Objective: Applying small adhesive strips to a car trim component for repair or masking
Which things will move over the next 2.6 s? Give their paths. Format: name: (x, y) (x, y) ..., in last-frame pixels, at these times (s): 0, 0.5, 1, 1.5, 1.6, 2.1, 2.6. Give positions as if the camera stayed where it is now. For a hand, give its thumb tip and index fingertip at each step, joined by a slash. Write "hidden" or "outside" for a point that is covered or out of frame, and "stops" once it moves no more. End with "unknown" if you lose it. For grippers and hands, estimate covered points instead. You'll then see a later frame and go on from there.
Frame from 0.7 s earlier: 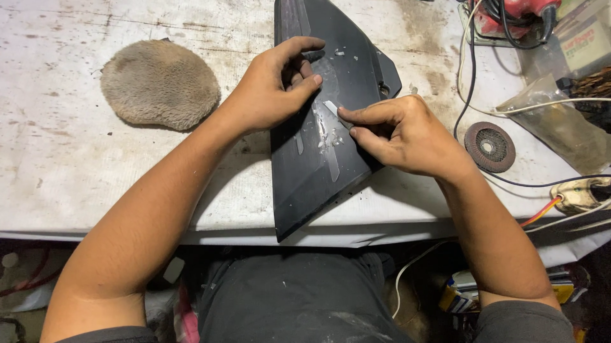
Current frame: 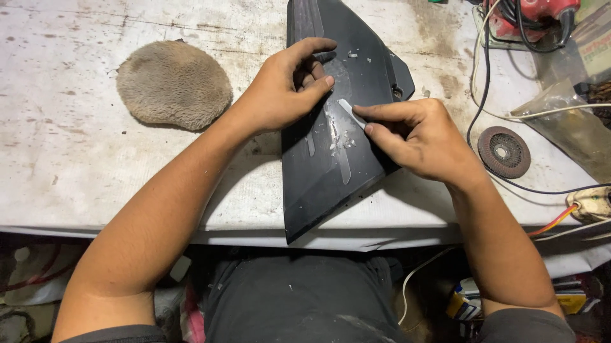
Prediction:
left hand: (330, 79)/(338, 49) (331, 79)/(338, 48) (326, 79)/(339, 48) (327, 78)/(336, 42) (328, 78)/(337, 42) (328, 80)/(338, 45) (324, 73)/(331, 37)

